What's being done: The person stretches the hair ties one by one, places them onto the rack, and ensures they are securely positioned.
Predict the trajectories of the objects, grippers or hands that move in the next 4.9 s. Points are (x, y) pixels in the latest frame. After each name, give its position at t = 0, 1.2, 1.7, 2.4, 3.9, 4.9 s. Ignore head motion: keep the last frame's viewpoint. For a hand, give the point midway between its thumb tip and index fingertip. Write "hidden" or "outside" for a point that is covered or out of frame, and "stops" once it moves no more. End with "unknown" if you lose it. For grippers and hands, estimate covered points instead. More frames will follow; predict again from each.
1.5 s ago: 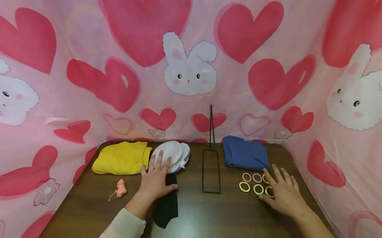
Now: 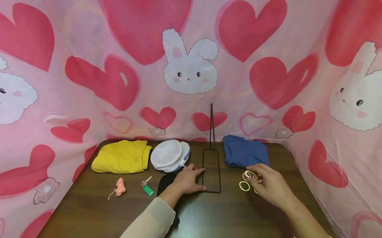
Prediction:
yellow hair tie: (254, 176) (221, 148) (217, 142) (214, 122) (210, 111) (210, 111)
right hand: (248, 176) (218, 150) (214, 144) (213, 124) (229, 134) (256, 166)

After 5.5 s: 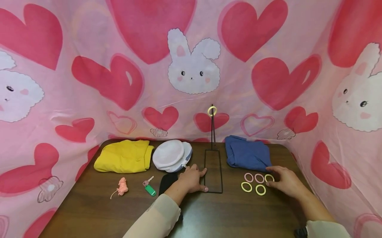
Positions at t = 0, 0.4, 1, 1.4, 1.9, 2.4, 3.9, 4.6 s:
yellow hair tie: (269, 178) (269, 178) (269, 177) (261, 171) (246, 162) (234, 154) (218, 126) (215, 115)
right hand: (268, 178) (269, 182) (269, 180) (261, 173) (247, 165) (233, 156) (217, 128) (214, 114)

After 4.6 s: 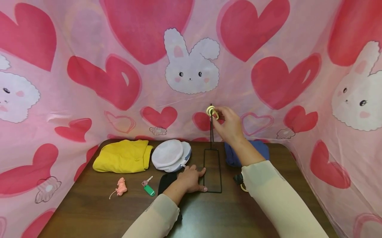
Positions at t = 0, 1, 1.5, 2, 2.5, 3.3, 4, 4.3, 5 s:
pink hair tie: (256, 178) (256, 178) (256, 178) (256, 178) (256, 178) (257, 177) (257, 175) (255, 171) (238, 161)
right hand: (213, 113) (226, 138) (239, 158) (249, 169) (257, 177) (259, 177) (258, 177) (256, 172) (240, 163)

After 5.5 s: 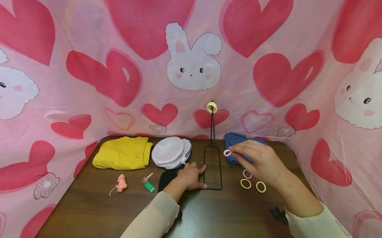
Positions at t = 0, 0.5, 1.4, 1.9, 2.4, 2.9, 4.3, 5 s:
pink hair tie: (229, 153) (219, 144) (215, 119) (213, 109) stops
right hand: (231, 155) (221, 148) (217, 121) (216, 109) (221, 114) (229, 135) (253, 182) (261, 189)

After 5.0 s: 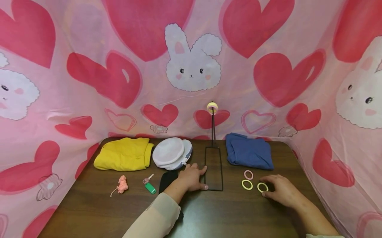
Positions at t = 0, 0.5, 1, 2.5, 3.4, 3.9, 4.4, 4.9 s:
yellow hair tie: (263, 188) (261, 182) (251, 172) (215, 137) (215, 112) stops
right hand: (262, 190) (262, 183) (252, 174) (216, 140) (214, 112) (219, 118) (227, 135) (236, 154)

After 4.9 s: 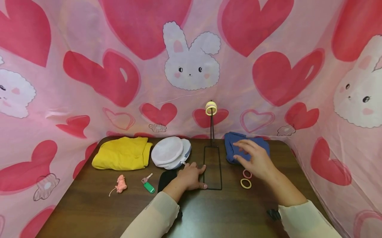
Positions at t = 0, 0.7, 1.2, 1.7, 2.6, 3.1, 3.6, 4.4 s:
pink hair tie: (247, 174) (247, 174) (247, 174) (248, 173) (237, 165) (228, 155) (219, 145) (213, 141)
right hand: (235, 153) (249, 171) (248, 174) (248, 173) (239, 167) (228, 156) (222, 148) (216, 143)

